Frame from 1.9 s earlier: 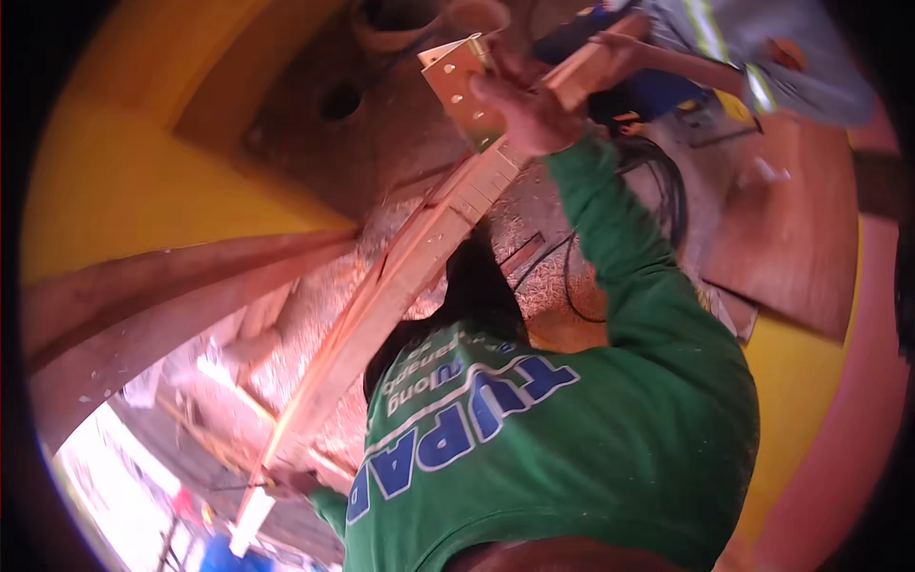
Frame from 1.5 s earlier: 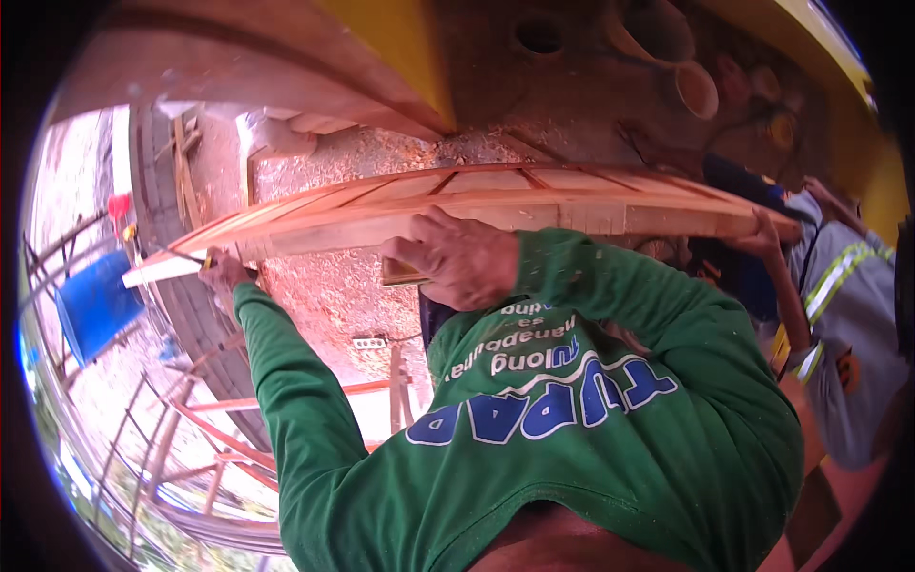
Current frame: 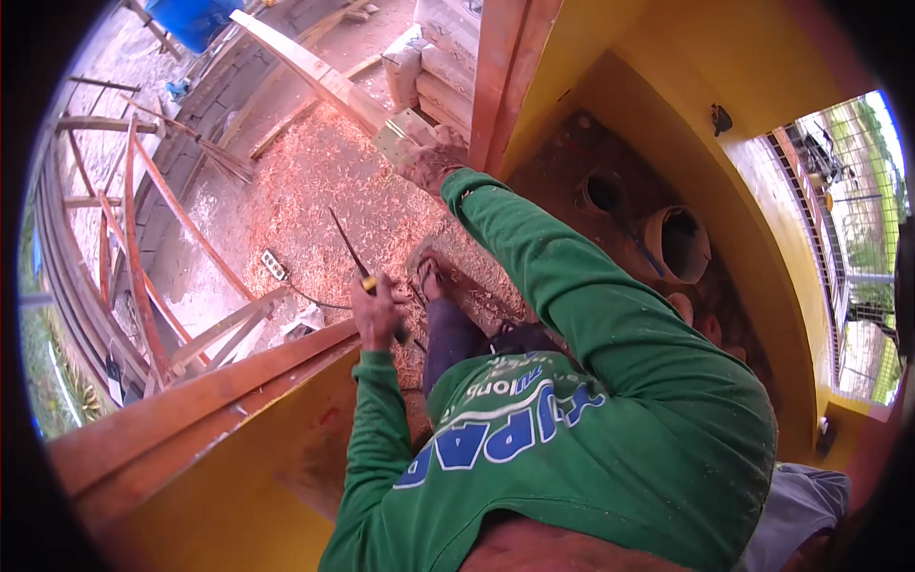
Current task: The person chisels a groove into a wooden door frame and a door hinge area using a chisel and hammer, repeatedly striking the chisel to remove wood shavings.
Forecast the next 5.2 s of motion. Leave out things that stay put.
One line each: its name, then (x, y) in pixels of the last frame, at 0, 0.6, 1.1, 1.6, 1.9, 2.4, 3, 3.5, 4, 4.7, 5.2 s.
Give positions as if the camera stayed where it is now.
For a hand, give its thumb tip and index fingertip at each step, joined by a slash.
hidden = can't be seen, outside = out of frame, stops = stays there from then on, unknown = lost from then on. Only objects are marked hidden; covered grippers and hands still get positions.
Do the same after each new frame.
chisel with black and yellow handle: (362, 270) (413, 374) (456, 338) (507, 341) (517, 338) (514, 333) (523, 335) (515, 329) (517, 313) (519, 320) (519, 325)
brass door hinge: (405, 137) (402, 177) stops
left hand: (378, 260)/(375, 268) (429, 371)/(430, 379) (466, 346)/(464, 335) (514, 349)/(510, 341) (522, 376)/(525, 351) (515, 371)/(505, 347) (533, 380)/(537, 372) (527, 372)/(536, 366) (526, 374)/(531, 363) (522, 379)/(536, 376) (527, 377)/(539, 374)
right hand: (400, 170)/(400, 134) (440, 191)/(440, 126) (506, 254)/(504, 220) (503, 323)/(490, 307) (491, 341)/(493, 328) (495, 358)/(503, 346) (493, 375)/(511, 362) (483, 368)/(502, 353) (488, 366)/(511, 351) stops

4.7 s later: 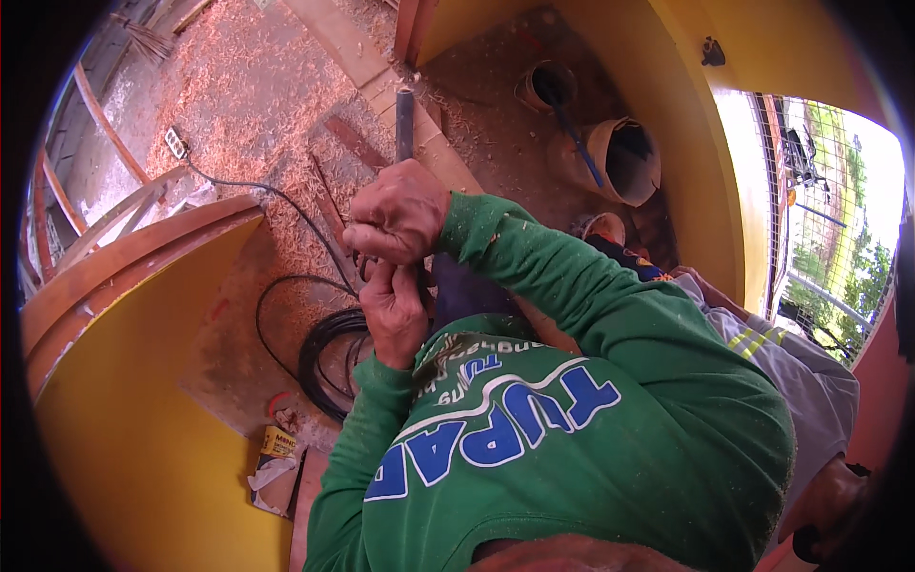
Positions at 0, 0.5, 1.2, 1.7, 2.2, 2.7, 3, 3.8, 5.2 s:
chisel with black and yellow handle: (405, 186) (406, 193) (396, 166) (392, 177) (396, 189) (390, 181) (388, 169) (395, 212) (384, 175)
left hand: (402, 265)/(423, 263) (410, 263)/(427, 261) (401, 238)/(419, 234) (398, 247)/(416, 242) (410, 259)/(408, 241) (396, 244)/(407, 246) (400, 243)/(402, 227) (395, 288)/(412, 290) (389, 259)/(394, 245)
right hand: (359, 242)/(388, 231) (360, 248)/(394, 231) (347, 221)/(379, 209) (344, 217)/(375, 210) (351, 228)/(370, 221) (344, 217)/(365, 211) (344, 208)/(366, 201) (344, 256)/(369, 249) (334, 228)/(357, 222)

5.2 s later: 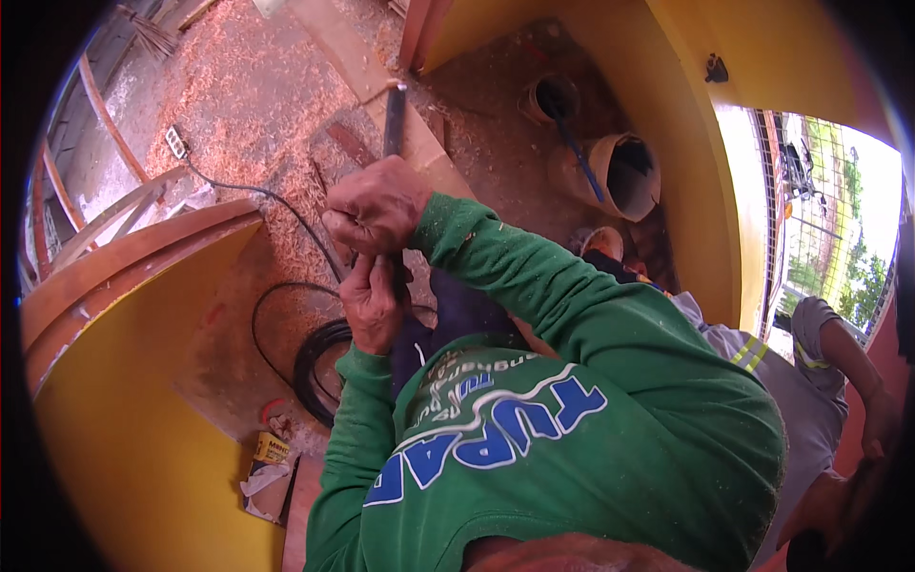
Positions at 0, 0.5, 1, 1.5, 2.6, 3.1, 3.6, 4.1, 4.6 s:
chisel with black and yellow handle: (389, 186) (296, 265) (318, 263) (303, 325) (315, 116) (321, 101) (330, 77) (325, 78) (323, 88)
brass door hinge: (269, 4) (269, 4) (269, 4) outside (392, 133) (398, 129) (400, 123) (395, 123) (391, 120)
left hand: (391, 270)/(396, 256) (307, 308)/(301, 289) (325, 301)/(324, 285) (347, 338)/(335, 336) (384, 136)/(363, 128) (383, 123)/(359, 124) (385, 106)/(356, 108) (387, 111)/(345, 115) (384, 111)/(351, 115)
right hand: (338, 237)/(361, 231) (410, 79)/(426, 66) (375, 235)/(359, 170) outside (420, 135)/(429, 102) (411, 129)/(417, 117) (406, 125)/(417, 109) (405, 129)/(441, 73) (408, 130)/(429, 68)

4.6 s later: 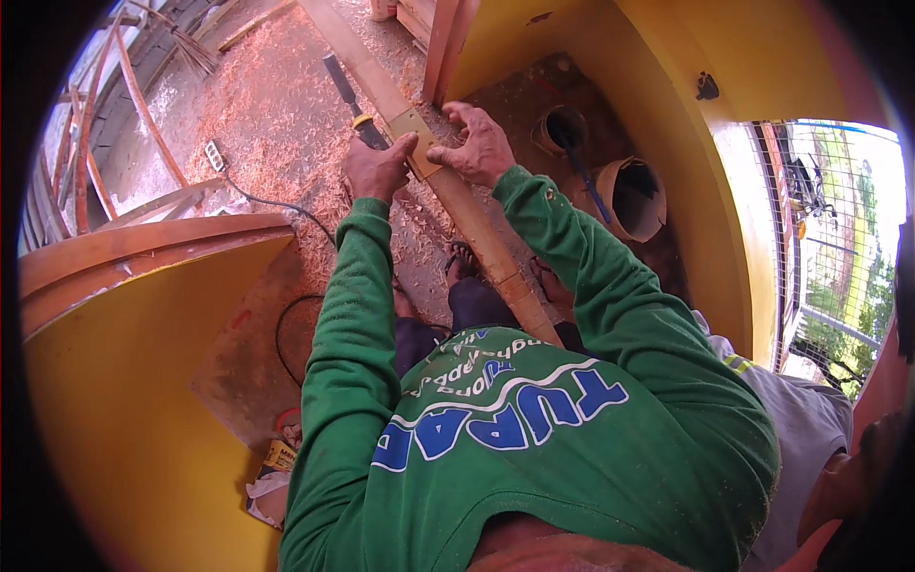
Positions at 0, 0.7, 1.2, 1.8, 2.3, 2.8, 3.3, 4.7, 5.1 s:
chisel with black and yellow handle: (356, 112) (361, 105) (359, 110) (354, 112) (316, 142) (303, 282) (363, 199) (412, 239) (409, 246)
brass door hinge: (415, 140) (419, 139) (421, 137) (419, 140) (383, 166) (353, 299) (420, 243) (499, 160) (494, 162)
left hand: (410, 134)/(381, 137) (412, 131)/(372, 136) (415, 126)/(377, 142) (415, 131)/(372, 141) (372, 163)/(357, 158) (347, 297)/(334, 292) (417, 250)/(395, 230) (406, 273)/(397, 238) (402, 282)/(394, 246)
right hand: (430, 151)/(449, 96) (425, 145)/(464, 93) (431, 140)/(468, 92) (435, 131)/(462, 103) (449, 157)/(449, 139) (426, 129)/(443, 99) (424, 295)/(414, 210) (469, 171)/(517, 135) (457, 182)/(514, 128)

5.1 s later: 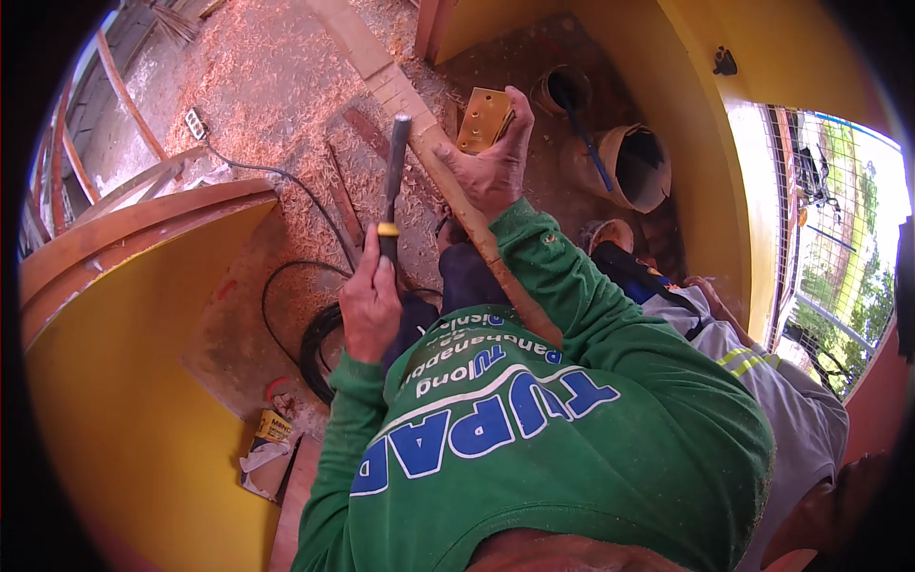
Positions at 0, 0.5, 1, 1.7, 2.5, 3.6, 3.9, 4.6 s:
chisel with black and yellow handle: (390, 213) (393, 209) (383, 188) (394, 207) (401, 206) (398, 205) (403, 196) (386, 202)
brass door hinge: (486, 120) (487, 115) (476, 113) (489, 111) (505, 103) (498, 109) (498, 117) (483, 125)
left hand: (384, 253)/(374, 213) (385, 245)/(375, 211) (375, 239)/(366, 201) (383, 249)/(377, 213) (396, 247)/(387, 212) (387, 257)/(381, 221) (393, 236)/(384, 199) (377, 233)/(370, 199)
right hand: (444, 141)/(509, 83) (451, 138)/(508, 78) (444, 136)/(500, 75) (451, 130)/(521, 70) (459, 126)/(528, 69) (453, 139)/(524, 80) (450, 134)/(529, 78) (440, 147)/(511, 88)

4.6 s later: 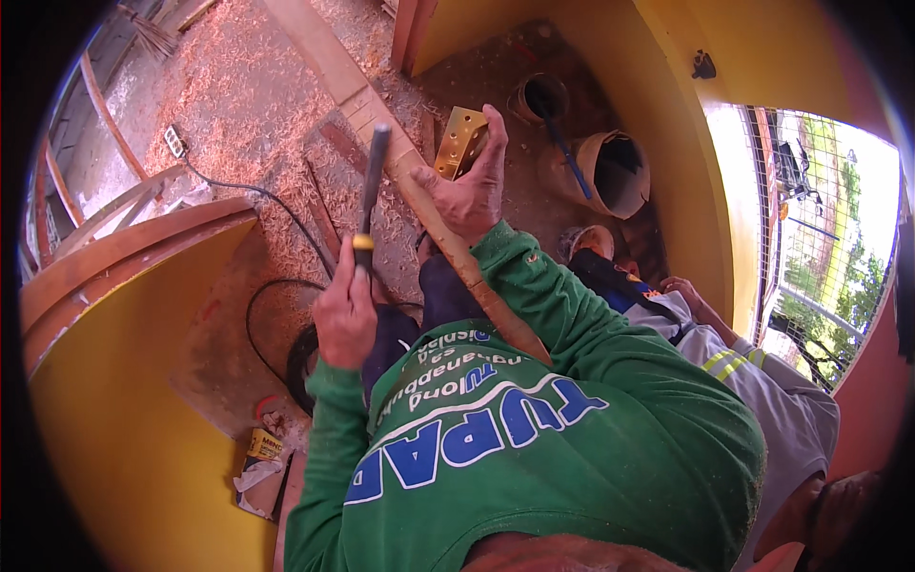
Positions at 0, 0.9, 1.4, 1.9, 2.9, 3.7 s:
chisel with black and yellow handle: (366, 225) (353, 203) (363, 208) (332, 141) (313, 96) (306, 86)
brass door hinge: (462, 143) (467, 139) (469, 138) (469, 124) (378, 121) (374, 118)
left hand: (358, 256)/(351, 221) (342, 246)/(336, 209) (352, 246)/(346, 210) (345, 192)/(329, 167) (362, 120)/(353, 114) (371, 109)/(353, 104)
right hand: (419, 167)/(489, 105) (426, 164)/(493, 101) (427, 162)/(497, 99) (447, 136)/(499, 80) (392, 121)/(397, 93) (374, 104)/(397, 76)

